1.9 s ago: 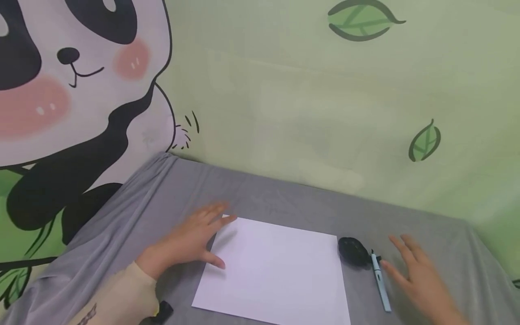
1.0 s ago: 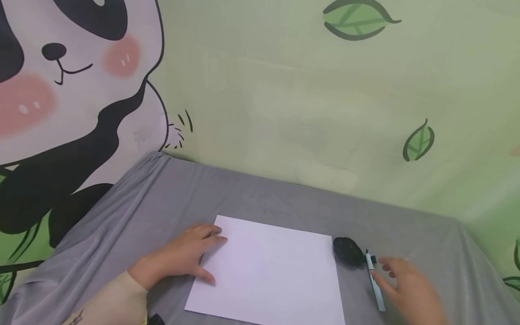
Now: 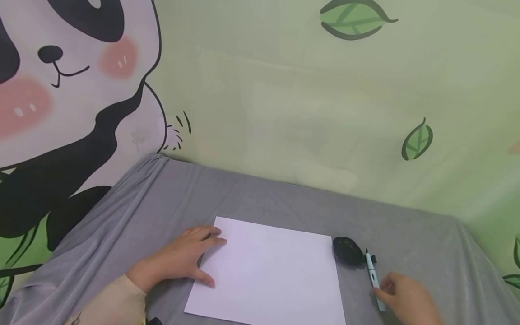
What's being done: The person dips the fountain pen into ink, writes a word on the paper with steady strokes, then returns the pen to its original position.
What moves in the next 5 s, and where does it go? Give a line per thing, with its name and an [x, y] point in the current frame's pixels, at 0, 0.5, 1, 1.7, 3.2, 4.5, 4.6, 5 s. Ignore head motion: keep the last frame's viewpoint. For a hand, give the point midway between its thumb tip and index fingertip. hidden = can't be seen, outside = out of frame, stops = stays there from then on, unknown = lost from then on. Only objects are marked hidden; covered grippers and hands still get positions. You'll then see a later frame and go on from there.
light blue fountain pen: [375, 281] [374, 280] [380, 277] [394, 261] [405, 264] [395, 248] [392, 245] [388, 246]
right hand: [365, 282] [363, 286] [371, 282] [384, 263] [397, 251] [378, 236] [374, 234] [370, 237]

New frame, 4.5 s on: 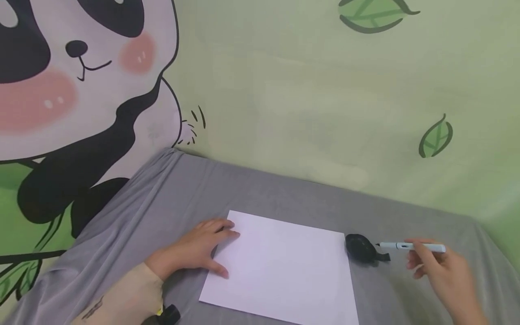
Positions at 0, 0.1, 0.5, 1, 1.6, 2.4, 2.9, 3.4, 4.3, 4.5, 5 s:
light blue fountain pen: [411, 246] [408, 243] [404, 244] [396, 249] [388, 247] [387, 249] [388, 250] stops
right hand: [393, 235] [389, 232] [384, 235] [376, 237] [365, 238] [364, 241] stops

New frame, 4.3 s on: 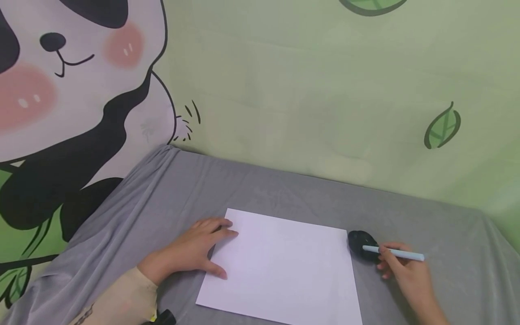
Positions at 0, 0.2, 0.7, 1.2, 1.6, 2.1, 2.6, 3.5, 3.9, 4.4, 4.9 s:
light blue fountain pen: [392, 252] [390, 252] [391, 252] [390, 252] [391, 253] [395, 253] [404, 249] [388, 229] [359, 223] [331, 227] [310, 236]
right hand: [366, 240] [365, 240] [365, 240] [364, 240] [364, 240] [366, 239] [371, 236] [351, 217] [327, 214] [303, 219] [286, 229]

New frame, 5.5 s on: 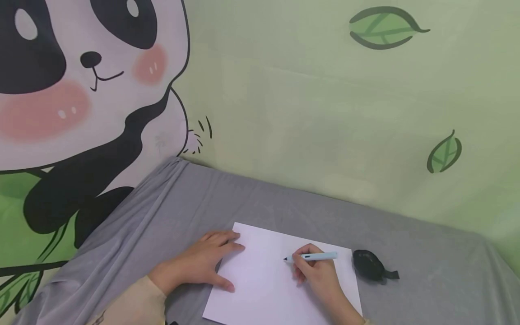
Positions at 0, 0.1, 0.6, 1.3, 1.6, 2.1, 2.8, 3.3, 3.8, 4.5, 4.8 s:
light blue fountain pen: [311, 257] [310, 258] [309, 258] [309, 259] [310, 260] [313, 260] [316, 261] [319, 260] [323, 260] [326, 260] [327, 259]
right hand: [288, 249] [287, 249] [287, 251] [287, 251] [288, 251] [291, 252] [295, 252] [298, 252] [301, 251] [305, 250] [305, 250]

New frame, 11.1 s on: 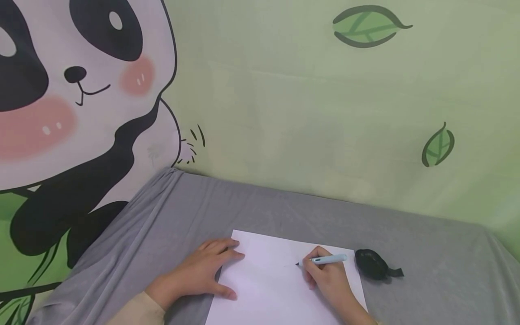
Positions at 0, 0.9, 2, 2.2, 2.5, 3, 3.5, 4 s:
light blue fountain pen: [322, 261] [321, 263] [319, 265] [319, 266] [317, 267] [315, 269] stops
right hand: [297, 254] [297, 256] [296, 260] [296, 261] [294, 262] [293, 264] [290, 267] [290, 268]

